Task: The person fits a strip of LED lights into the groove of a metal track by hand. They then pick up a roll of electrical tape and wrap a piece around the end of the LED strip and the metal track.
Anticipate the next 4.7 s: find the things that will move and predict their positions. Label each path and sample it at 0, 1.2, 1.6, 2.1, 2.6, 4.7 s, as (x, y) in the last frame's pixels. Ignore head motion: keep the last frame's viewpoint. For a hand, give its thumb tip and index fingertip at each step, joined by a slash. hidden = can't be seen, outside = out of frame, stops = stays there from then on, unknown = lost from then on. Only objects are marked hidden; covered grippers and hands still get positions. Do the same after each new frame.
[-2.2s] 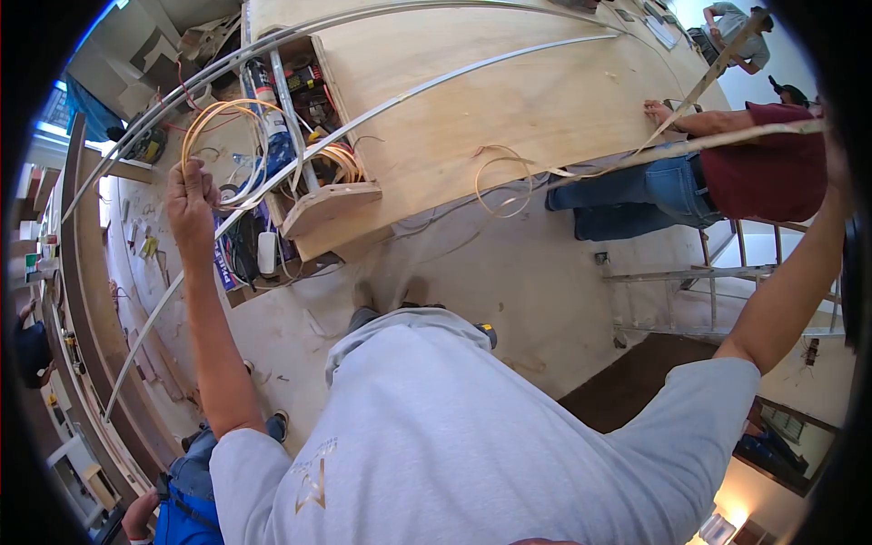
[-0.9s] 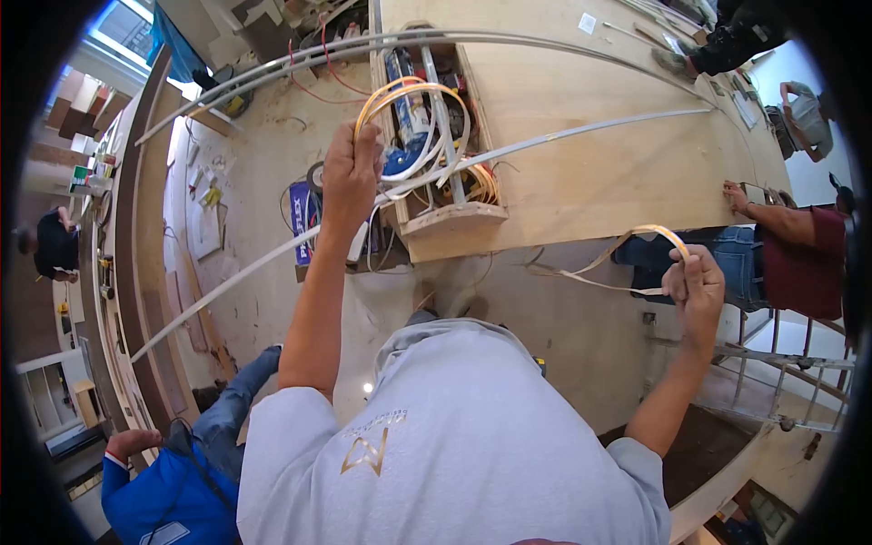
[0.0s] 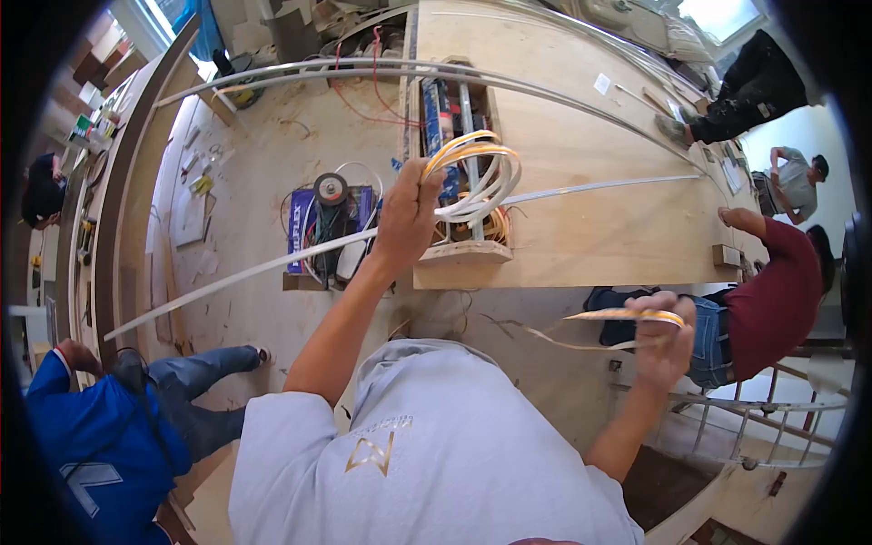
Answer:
coiled yellow-white LED strip: (473, 177) (499, 249) (506, 233) (528, 248) (533, 221) (482, 179)
loose curly tan strip: (599, 317) (509, 262) (549, 250) (606, 285) (660, 372) (646, 109)
left hand: (437, 175)/(436, 176) (485, 248)/(485, 230) (498, 249)/(496, 239) (503, 253)/(503, 256) (494, 214)/(497, 217) (446, 175)/(449, 183)
right hand: (692, 331)/(670, 315) (529, 246)/(531, 234) (533, 259)/(533, 246) (577, 276)/(585, 251) (646, 340)/(651, 328) unknown

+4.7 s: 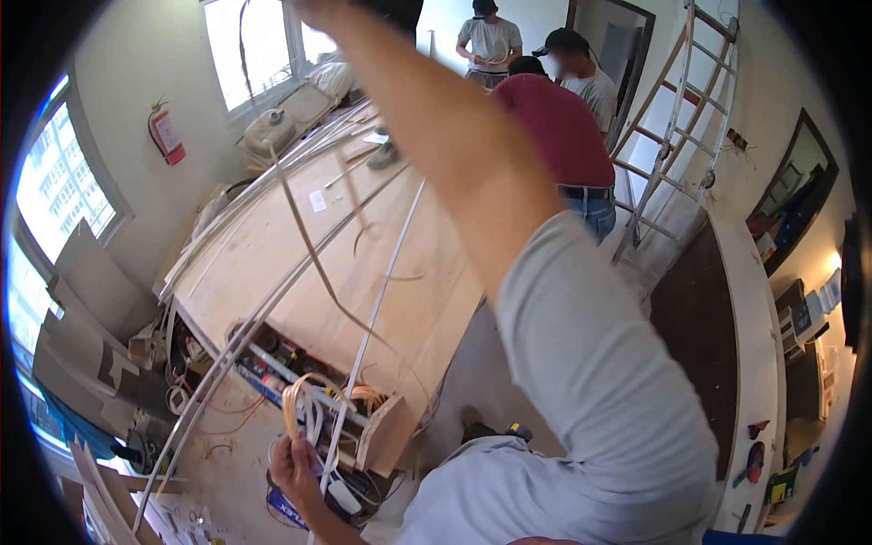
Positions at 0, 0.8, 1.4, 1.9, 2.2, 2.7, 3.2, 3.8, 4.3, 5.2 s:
coiled yellow-white LED strip: (311, 413) (293, 384) (287, 397) (289, 415) (289, 417) (291, 413) (291, 411) (282, 420) (284, 412) (284, 425)
loose curly tan strip: (311, 252) (359, 262) (372, 264) stops
left hand: (294, 438)/(303, 435) (284, 409)/(291, 415) (285, 426)/(290, 421) (286, 444)/(291, 437) (288, 444)/(292, 436) (290, 441)/(294, 435) (291, 438)/(295, 433) (285, 450)/(289, 444) (295, 444)/(297, 439) (297, 453)/(298, 446)
right hand: outside (372, 241)/(351, 228) (492, 145)/(469, 113) (481, 165)/(458, 140) (479, 163)/(458, 141) (485, 150)/(463, 129) (512, 134)/(489, 108) (659, 111)/(667, 74) (269, 335)/(266, 338) (271, 333)/(266, 332)

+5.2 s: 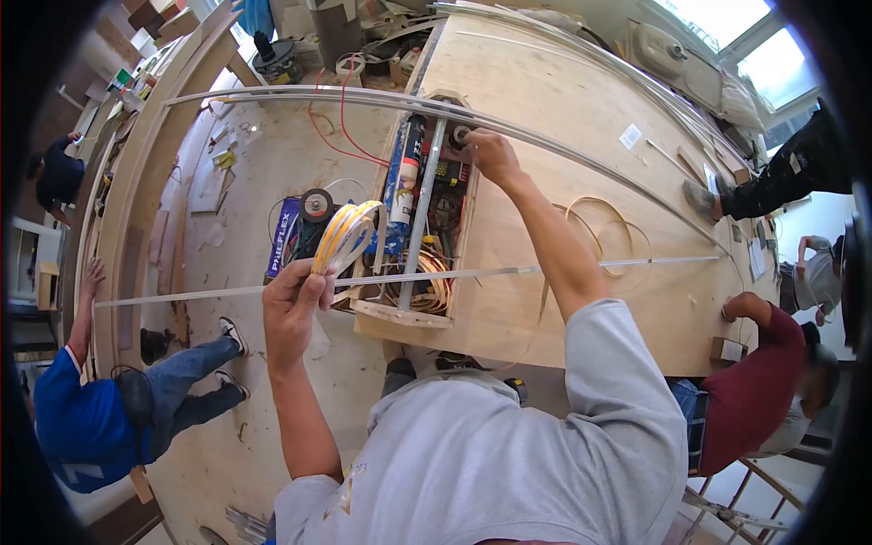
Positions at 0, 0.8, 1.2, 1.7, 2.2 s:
coiled yellow-white LED strip: (347, 240) (405, 256) (400, 247) (379, 248) (399, 254)
black electrical tape roll: (462, 136) (446, 287) (414, 276) (402, 310) (413, 273)
left hand: (318, 276)/(330, 267) (392, 273)/(394, 265) (397, 277)/(392, 255) (362, 252)/(363, 255) (395, 252)/(382, 260)
right hand: (469, 146)/(467, 140) (466, 294)/(449, 281) (438, 280)/(415, 280) (419, 304)/(404, 298) (414, 283)/(431, 269)

